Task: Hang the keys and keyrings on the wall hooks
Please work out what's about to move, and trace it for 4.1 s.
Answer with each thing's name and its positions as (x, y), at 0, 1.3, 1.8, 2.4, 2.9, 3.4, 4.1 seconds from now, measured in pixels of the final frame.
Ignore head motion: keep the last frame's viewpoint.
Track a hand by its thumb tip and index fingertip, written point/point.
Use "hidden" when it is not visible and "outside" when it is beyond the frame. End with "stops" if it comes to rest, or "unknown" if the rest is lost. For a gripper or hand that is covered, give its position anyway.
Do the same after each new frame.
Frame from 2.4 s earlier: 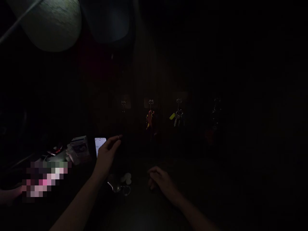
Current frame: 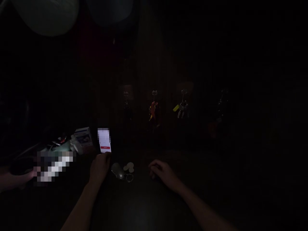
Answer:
black key fob with metal ring: hidden (145, 163) (144, 165) (145, 165) (146, 167) (144, 168) (126, 144)
left hand: (109, 158)/(112, 155) (145, 159)/(145, 156) (142, 158)/(144, 155) (140, 156)/(147, 158) (150, 171)/(149, 165) (148, 171)/(150, 166) (127, 140)/(127, 138)
right hand: (150, 166)/(150, 168) (151, 165)/(146, 162) (153, 159)/(151, 160) (155, 155)/(157, 161) (150, 158)/(154, 166) (149, 163)/(150, 167) (150, 161)/(150, 168)

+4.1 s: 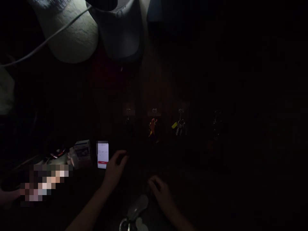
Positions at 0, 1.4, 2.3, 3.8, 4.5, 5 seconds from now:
black key fob with metal ring: (125, 160) (123, 127) (125, 130) (127, 132) stops
grey fob keyring with white Mickey charm: (135, 215) (135, 215) (135, 215) (135, 216) (132, 195) (129, 192)
left hand: (127, 156)/(126, 154) (123, 124)/(125, 122) (122, 134)/(124, 129) outside/(139, 199) (128, 197)/(130, 181) (120, 178)/(128, 178)
right hand: (149, 180)/(149, 188) (146, 182)/(146, 189) (144, 179)/(146, 186) (145, 179)/(146, 185) (141, 190)/(138, 177) (139, 186)/(139, 181)

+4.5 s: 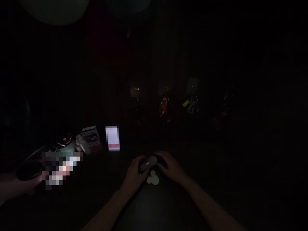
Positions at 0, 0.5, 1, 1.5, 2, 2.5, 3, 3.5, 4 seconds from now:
grey fob keyring with white Mickey charm: (150, 169) (148, 166) (150, 158) (145, 161) (140, 158) (134, 137) (135, 116) (136, 113) (135, 113)
left hand: (148, 170)/(146, 158) (138, 156)/(144, 156) (142, 159)/(142, 152) (136, 154)/(136, 152) (138, 152)/(137, 151) (133, 126)/(133, 125) (130, 106)/(132, 104) (129, 104)/(135, 99) (122, 115)/(129, 110)
right hand: (158, 164)/(153, 154) (156, 161)/(155, 157) (160, 156)/(159, 154) (156, 167)/(153, 160) (150, 155)/(146, 151) (138, 126)/(137, 129) (138, 100)/(138, 104) (137, 96)/(138, 100) (138, 105)/(138, 101)

